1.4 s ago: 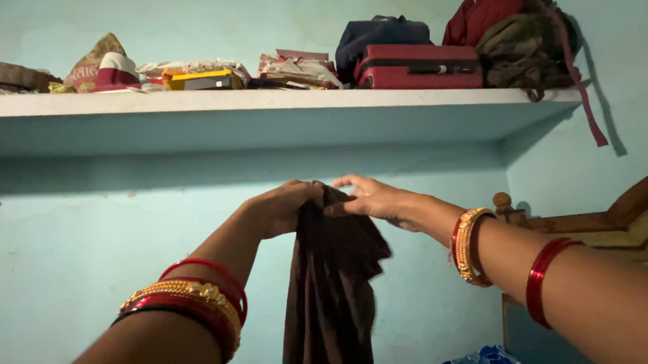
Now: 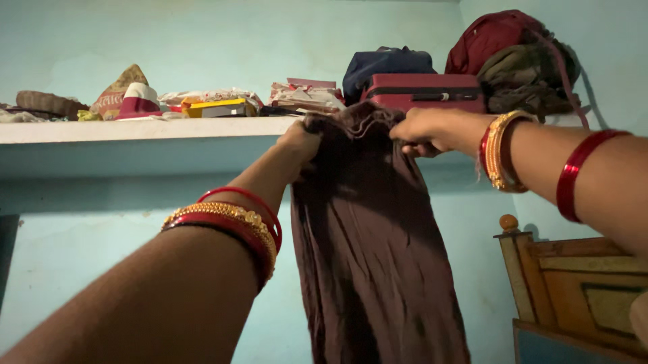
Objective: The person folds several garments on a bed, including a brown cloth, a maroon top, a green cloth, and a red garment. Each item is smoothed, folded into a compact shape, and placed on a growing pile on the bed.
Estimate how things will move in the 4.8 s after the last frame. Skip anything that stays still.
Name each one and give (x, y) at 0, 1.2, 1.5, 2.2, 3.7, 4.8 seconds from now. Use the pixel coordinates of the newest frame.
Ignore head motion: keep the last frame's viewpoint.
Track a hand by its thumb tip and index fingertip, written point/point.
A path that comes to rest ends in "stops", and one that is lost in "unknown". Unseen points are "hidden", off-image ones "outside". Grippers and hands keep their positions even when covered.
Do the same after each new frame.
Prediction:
brown leggings: (373, 243) (373, 311) outside outside outside outside
left hand: (322, 136)/(316, 137) (299, 211)/(293, 219) (310, 271)/(310, 273) outside outside outside
right hand: (388, 137)/(398, 145) (388, 214)/(382, 214) (377, 271)/(378, 275) outside outside outside

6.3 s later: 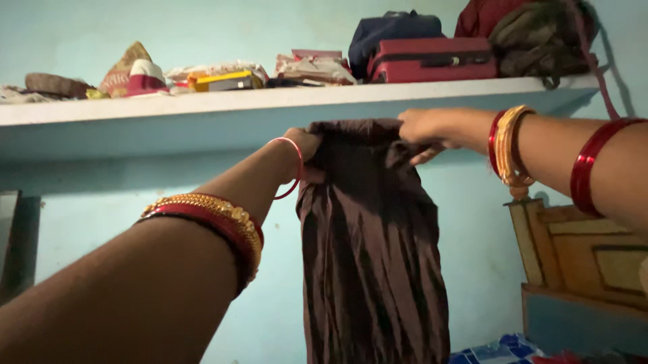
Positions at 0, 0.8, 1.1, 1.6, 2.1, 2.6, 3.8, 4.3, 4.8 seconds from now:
brown leggings: (370, 248) (374, 247) (376, 303) outside outside outside outside outside outside
left hand: (323, 141)/(320, 146) (329, 138)/(330, 143) (335, 221)/(329, 213) (341, 309)/(344, 311) outside outside outside outside outside
right hand: (406, 137)/(394, 139) (406, 118)/(414, 121) (398, 193)/(404, 193) (386, 301)/(390, 306) (406, 358)/(402, 356) outside outside outside outside

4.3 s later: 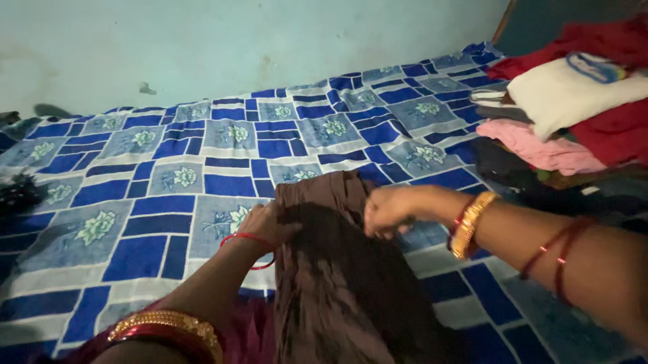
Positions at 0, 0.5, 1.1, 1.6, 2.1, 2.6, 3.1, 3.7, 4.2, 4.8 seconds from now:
brown leggings: (339, 273) (331, 253) (329, 231) (309, 60) (337, 157) (341, 170) (343, 195) (342, 199) (337, 193) (417, 132)
left hand: (299, 230)/(280, 216) (311, 204)/(292, 166) (293, 183)/(288, 171) (284, 9)/outside (302, 149)/(293, 126) (315, 123)/(308, 94) (317, 190)/(288, 181) (306, 194)/(297, 199) (319, 210)/(306, 215) (383, 95)/(382, 106)
right hand: (367, 237)/(374, 237) (343, 195)/(341, 162) (340, 178)/(333, 167) outside (371, 130)/(354, 118) (360, 118)/(361, 107) (359, 190)/(375, 167) (374, 186)/(394, 178) (358, 209)/(389, 184) (446, 122)/(433, 120)

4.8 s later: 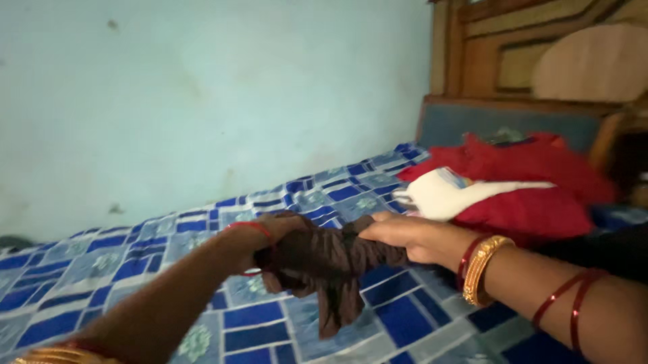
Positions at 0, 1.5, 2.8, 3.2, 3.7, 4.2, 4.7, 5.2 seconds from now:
brown leggings: (329, 261) outside outside outside hidden hidden hidden hidden
maroon garment with drawstring: hidden hidden hidden hidden outside outside outside (294, 340)
left hand: (308, 228)/(313, 232) outside/(636, 280) (587, 264)/(555, 259) outside/(279, 333) outside outside outside (171, 344)/(165, 308)
right hand: (361, 240)/(353, 238) outside (600, 243)/(588, 236) (294, 338)/(287, 332) outside outside outside (355, 325)/(347, 333)

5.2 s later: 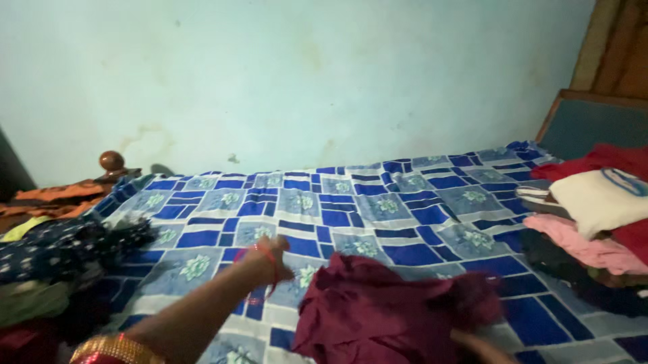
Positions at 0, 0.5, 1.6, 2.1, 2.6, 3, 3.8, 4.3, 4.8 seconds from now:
maroon garment with drawstring: (385, 311) (397, 330) (367, 312) (335, 309) (319, 303) (341, 267) (375, 108) (417, 50) (384, 29)
left hand: (290, 279)/(284, 247) (391, 348)/(392, 302) (361, 287)/(380, 286) (281, 251)/(288, 249) (321, 225)/(318, 232) (299, 207)/(295, 203) (298, 14)/(301, 20) outside outside
right hand: (460, 316)/(446, 321) (459, 349)/(443, 351) (404, 321)/(398, 284) (429, 293)/(420, 284) (355, 317)/(362, 284) (428, 233)/(420, 223) outside outside outside

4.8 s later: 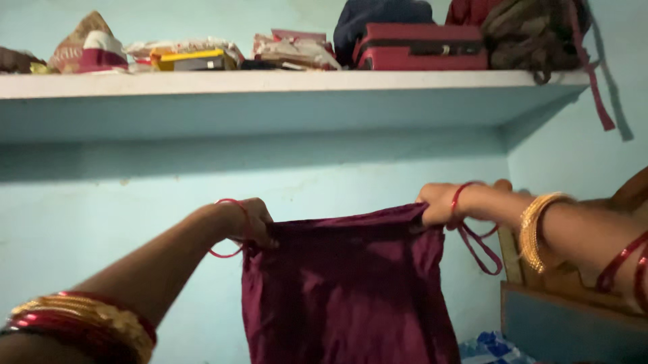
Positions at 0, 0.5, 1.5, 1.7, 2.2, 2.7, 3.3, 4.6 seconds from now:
maroon garment with drawstring: (346, 291) (327, 223) (315, 363) outside outside outside outside outside
left hand: (275, 248)/(269, 244) (261, 141)/(272, 140) (278, 272)/(267, 281) (270, 285)/(274, 285) outside outside outside outside
right hand: (417, 229)/(423, 228) (379, 133)/(361, 129) (357, 270)/(351, 272) (340, 280)/(330, 277) outside outside outside outside

